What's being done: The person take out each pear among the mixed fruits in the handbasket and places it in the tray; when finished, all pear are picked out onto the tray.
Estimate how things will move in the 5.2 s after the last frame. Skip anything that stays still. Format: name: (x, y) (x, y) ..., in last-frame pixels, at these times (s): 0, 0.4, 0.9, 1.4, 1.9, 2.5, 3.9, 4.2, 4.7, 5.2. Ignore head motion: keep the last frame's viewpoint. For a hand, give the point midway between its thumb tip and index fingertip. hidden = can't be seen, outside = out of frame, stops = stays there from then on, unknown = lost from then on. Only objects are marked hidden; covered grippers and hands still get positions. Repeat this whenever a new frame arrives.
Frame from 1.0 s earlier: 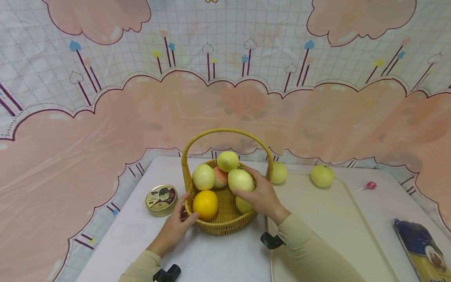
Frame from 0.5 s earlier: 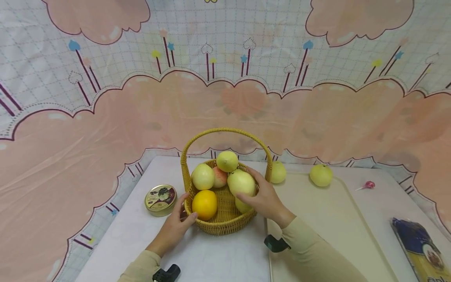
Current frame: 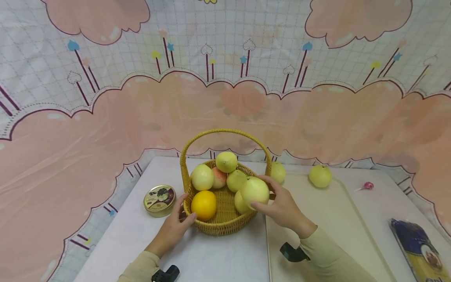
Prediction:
pale yellow-green pear: (254, 192) (267, 196) (284, 191) (288, 187) (285, 186) (280, 189) stops
right hand: (249, 190) (262, 194) (280, 189) (283, 185) (282, 185) stops

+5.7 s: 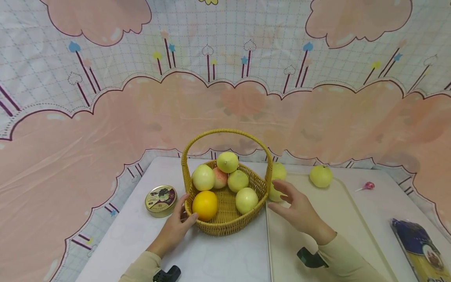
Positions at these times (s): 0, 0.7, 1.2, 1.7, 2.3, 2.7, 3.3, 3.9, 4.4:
pale yellow-green pear: (247, 201) (247, 201) (247, 201) (246, 201) (244, 203) (240, 207) (236, 209) (234, 209) (234, 205)
right hand: (266, 193) (245, 191) (236, 186) (235, 185) (234, 189) (230, 195) (226, 203) (225, 203) (226, 196)

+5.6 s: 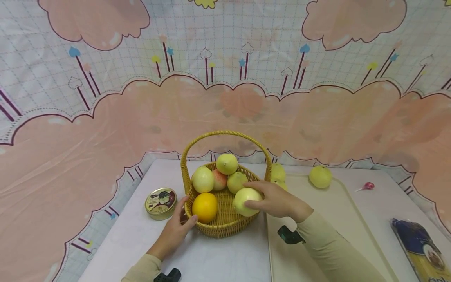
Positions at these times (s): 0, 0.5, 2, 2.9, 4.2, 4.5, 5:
pale yellow-green pear: (247, 202) (255, 204) (310, 195) (321, 196) (327, 193) stops
right hand: (239, 194) (249, 202) (304, 192) (318, 191) (328, 190) (329, 190) (332, 189)

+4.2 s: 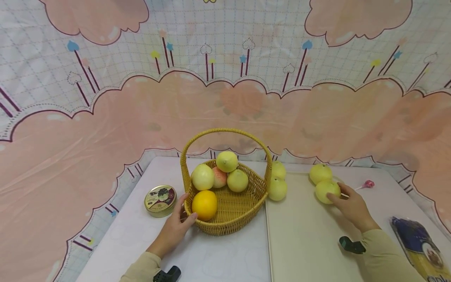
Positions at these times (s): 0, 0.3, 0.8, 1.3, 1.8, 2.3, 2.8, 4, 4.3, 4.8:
right hand: (328, 188) (329, 188) (332, 187) (336, 184) (318, 185) (288, 193) (261, 195) (225, 163) (224, 159) (222, 158)

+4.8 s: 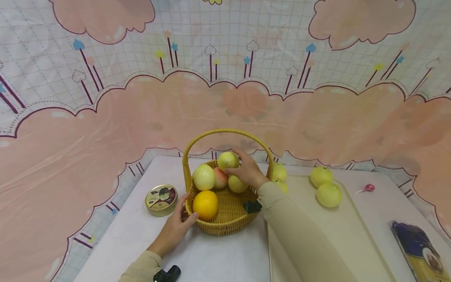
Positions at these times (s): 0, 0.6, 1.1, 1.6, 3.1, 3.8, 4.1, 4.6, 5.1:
yellow-green pear: (228, 161) (227, 162) (228, 161) (233, 161) (263, 198) (277, 205) (279, 204) stops
right hand: (224, 159) (222, 159) (221, 158) (226, 160) (257, 197) (272, 202) (274, 202) stops

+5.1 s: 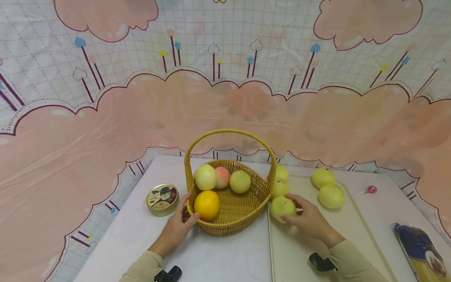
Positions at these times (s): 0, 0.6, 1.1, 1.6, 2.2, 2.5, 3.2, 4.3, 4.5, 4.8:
right hand: (278, 205) (278, 206) (278, 206) (278, 205) (270, 199) (257, 194) (234, 182) stops

